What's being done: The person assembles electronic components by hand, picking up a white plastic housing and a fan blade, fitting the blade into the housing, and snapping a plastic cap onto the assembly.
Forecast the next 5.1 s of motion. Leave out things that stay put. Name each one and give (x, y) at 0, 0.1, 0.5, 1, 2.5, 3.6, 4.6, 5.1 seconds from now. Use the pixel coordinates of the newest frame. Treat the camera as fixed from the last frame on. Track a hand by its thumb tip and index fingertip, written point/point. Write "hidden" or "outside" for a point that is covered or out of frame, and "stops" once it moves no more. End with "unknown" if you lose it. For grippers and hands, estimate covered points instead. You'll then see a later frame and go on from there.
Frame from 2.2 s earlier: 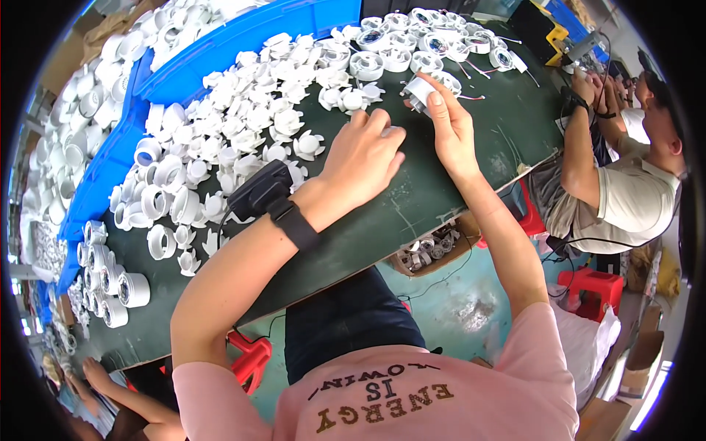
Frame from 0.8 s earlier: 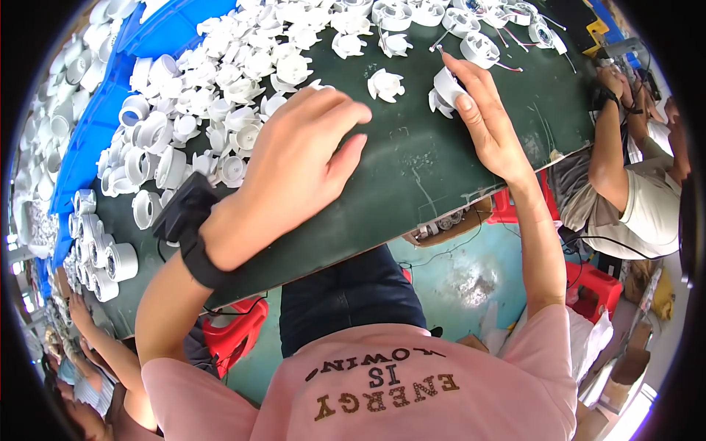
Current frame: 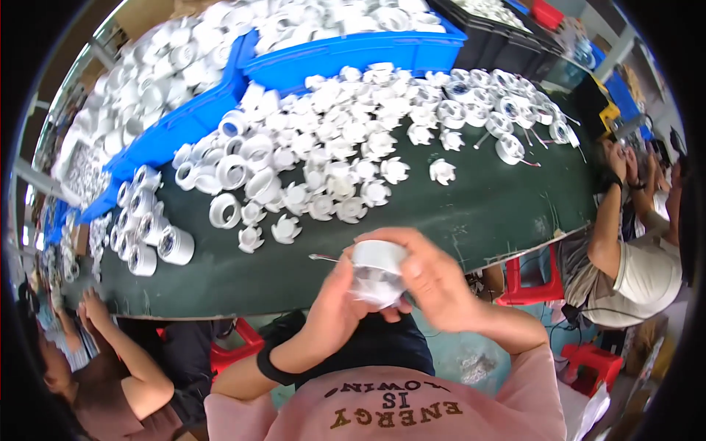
white wired motor housing: (378, 262) (348, 264) (265, 291) (277, 267) (309, 286) (393, 177) (411, 178) (418, 228)
white fan blade: (376, 291) (345, 292) (284, 310) (294, 267) hidden hidden hidden hidden
white plastic ring cap: (263, 185) (263, 185) (263, 185) (283, 295) (338, 292) (382, 159) (405, 158) (404, 220)
left hand: (354, 261)/(389, 260) (313, 258)/(363, 245) (257, 293)/(285, 264) (272, 262)/(284, 241) (305, 288)/(318, 260) (227, 107)/(219, 94) (204, 54)/(199, 59) (296, 271)/(309, 220)
right hand: (412, 253)/(376, 228) (368, 256)/(342, 234) (277, 191)/(273, 183) (299, 314)/(311, 283) (326, 326)/(335, 261) (407, 151)/(380, 154) (429, 151)/(393, 167) (409, 237)/(419, 203)

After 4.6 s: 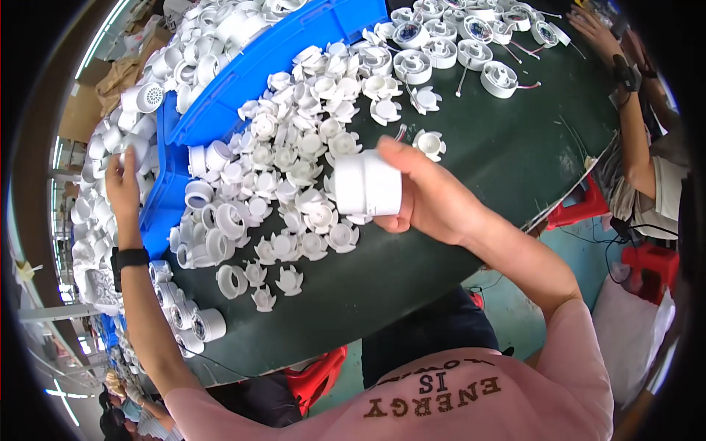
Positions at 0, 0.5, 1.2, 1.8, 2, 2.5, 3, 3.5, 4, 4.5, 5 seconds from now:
white wired motor housing: (383, 183) (415, 238) (375, 333) (380, 334) (382, 321) (242, 341) (221, 330) (201, 314) stops
white plastic ring cap: (351, 184) (388, 237) hidden hidden hidden hidden hidden hidden hidden hidden hidden
white outer shell with bracket: hidden (293, 333) (345, 342) (356, 341) (354, 326) (253, 335) (232, 325) (214, 312) stops
white wired motor housing: (499, 78) (499, 78) (499, 78) (499, 78) (499, 78) (500, 76) (472, 106) (430, 123) (428, 128) (326, 321) (309, 340)
white fan blade: (429, 144) (429, 144) (429, 144) (429, 144) (429, 144) (429, 144) (429, 144) (425, 144) (421, 140) (337, 338) (332, 341)
left hand: (135, 146)/(136, 150) (289, 355)/(295, 277) (319, 329)/(347, 289) (331, 304)/(375, 306) (331, 314)/(351, 285) (225, 335)/(244, 328) (208, 329)/(214, 325) (243, 324)/(234, 314) (276, 317)/(266, 298) (321, 324)/(319, 278) (287, 340)/(309, 298)
right hand: (388, 145)/(357, 179) (408, 251)/(406, 205) (397, 348)/(370, 302) (397, 348)/(366, 313) (395, 344)/(374, 292) (499, 92)/(484, 56) (478, 101)/(480, 101) (437, 136)/(424, 102) (433, 142)/(417, 108) (356, 187)/(344, 170) (219, 165)/(216, 137)

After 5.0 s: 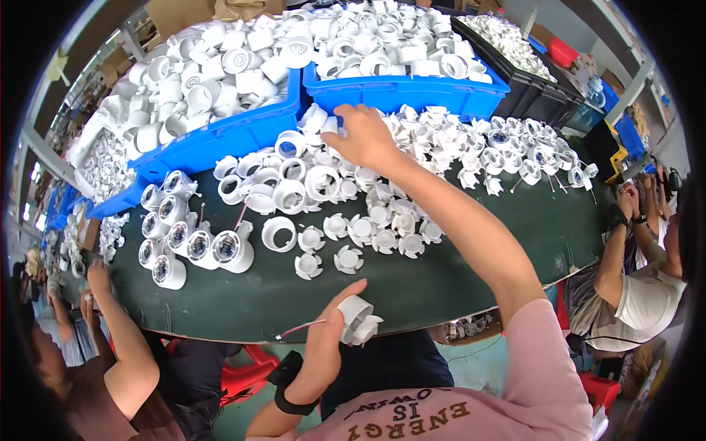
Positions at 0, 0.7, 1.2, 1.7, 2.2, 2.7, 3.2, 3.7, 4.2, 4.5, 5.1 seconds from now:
white wired motor housing: (353, 318) (319, 301) (394, 305) (411, 318) (413, 278) (477, 281) (470, 277) (441, 294) (419, 328) (410, 333) (358, 330)
white fan blade: (367, 329) (340, 297) hidden hidden hidden hidden hidden hidden hidden hidden hidden
white plastic ring cap: (332, 129) (374, 286) (410, 304) (419, 317) (413, 275) (472, 267) (453, 262) (415, 296) hidden hidden hidden
white outer shell with bracket: hidden hidden hidden hidden hidden hidden (280, 44) (382, 281) (387, 333) (382, 339) (342, 322)
left hand: (341, 308)/(357, 284) (298, 281)/(329, 276) (385, 298)/(388, 279) (404, 323)/(397, 289) (408, 282)/(395, 249) (340, 88)/(323, 64) (292, 46)/(264, 52) (385, 275)/(367, 231) (388, 336)/(385, 299) (390, 349)/(384, 309) (354, 335)/(332, 297)
right hand: (328, 138)/(336, 116) (371, 303)/(357, 252) (409, 308)/(403, 285) (418, 322)/(412, 297) (419, 318)/(438, 259) (454, 292)/(478, 251) (452, 291)/(483, 247) (436, 327)/(445, 262) (413, 353)/(416, 299) (410, 353)/(404, 306) (384, 364)/(382, 308)

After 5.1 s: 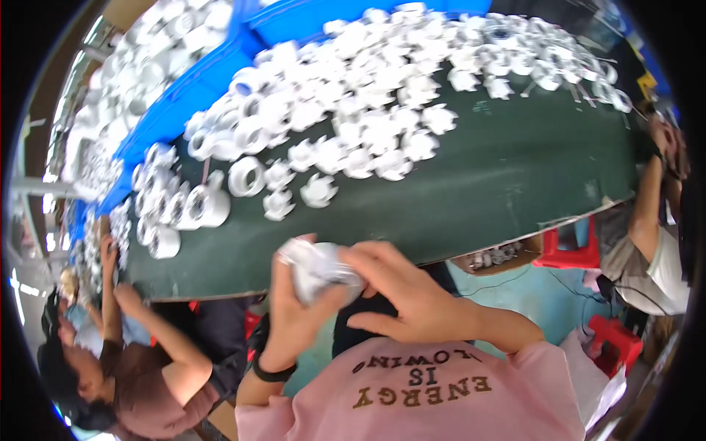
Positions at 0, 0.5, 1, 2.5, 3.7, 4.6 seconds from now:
white wired motor housing: (329, 278) (179, 257) stops
white outer shell with bracket: (314, 268) (193, 257) stops
white wired motor housing: (494, 60) (487, 58) (504, 97) (527, 134) (325, 233) (310, 260)
white fan blade: (499, 87) (499, 87) (499, 87) (517, 147) (345, 256) (341, 248)
left hand: (324, 283)/(302, 240) (169, 255)/(172, 248) (300, 246)/(289, 213) (459, 71)/(446, 70) (331, 234)/(325, 183) (303, 245)/(317, 225)
right hand: (361, 318)/(348, 250) (496, 81)/(498, 59) (495, 98)/(498, 74) (535, 135)/(523, 109) (344, 138)/(339, 135) (351, 285)/(339, 216)

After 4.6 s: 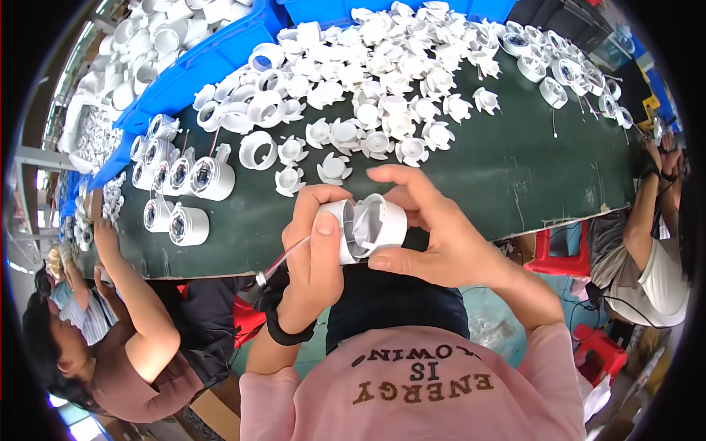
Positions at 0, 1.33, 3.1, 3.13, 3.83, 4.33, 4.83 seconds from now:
white wired motor housing: (336, 232) (424, 195) (463, 221) (469, 224) (438, 248) (209, 234) (198, 226)
white plastic ring cap: (382, 224) (432, 171) hidden hidden hidden hidden hidden
white outer shell with bracket: hidden hidden (423, 220) (423, 220) (406, 247) (222, 234) (212, 228)
white wired motor housing: (553, 93) (553, 93) (553, 93) (553, 93) (553, 93) (552, 90) (522, 94)
left hand: (329, 216)/(340, 199) (438, 221)/(403, 147) (461, 268)/(479, 181) (473, 291)/(471, 161) (453, 284)/(420, 202) (196, 227)/(193, 210) (189, 222)/(186, 210)
right hand: (373, 262)/(366, 192) (418, 234)/(451, 158) (443, 263)/(454, 177) (439, 271)/(450, 183) (414, 280)/(436, 214) (546, 102)/(548, 71) (524, 91)/(534, 87)

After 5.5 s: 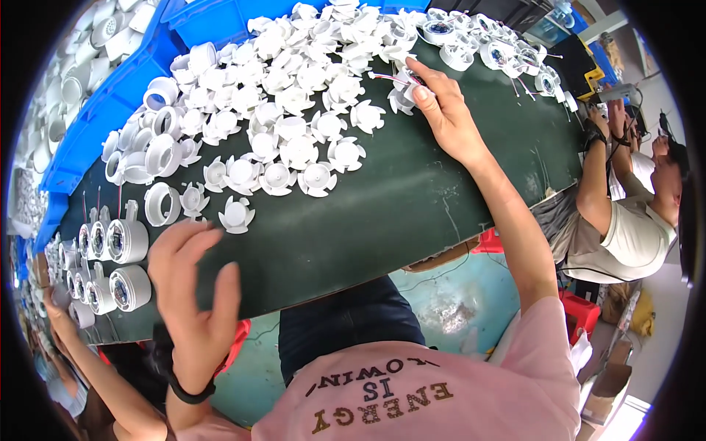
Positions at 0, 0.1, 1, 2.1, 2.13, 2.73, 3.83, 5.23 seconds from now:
white wired motor housing: (411, 86) (413, 85) (423, 82) (190, 313) (190, 315) (187, 344) (261, 359) (271, 257)
white fan blade: (402, 100) (403, 100) hidden (253, 295) (255, 294) (249, 291) hidden (261, 189)
white plastic ring cap: hidden hidden hidden (207, 62) (207, 60) (215, 59) (313, 275) (260, 197)
white fan blade: (367, 116) (367, 116) (387, 127) hidden hidden hidden (383, 135) (383, 135)
left hand: (223, 271)/(213, 237) (275, 245)/(282, 203) (376, 110)/(380, 102) (208, 285)/(225, 232) (210, 284)/(225, 232) (195, 271)/(240, 255) (273, 270)/(285, 238) (232, 184)/(285, 173)
right hand: (416, 91)/(411, 63) (417, 92)/(412, 63) (404, 105)/(405, 70) (211, 75)/(218, 48) (212, 72)/(218, 46) (212, 79)/(220, 46) (310, 265)/(276, 207) (312, 255)/(318, 182)

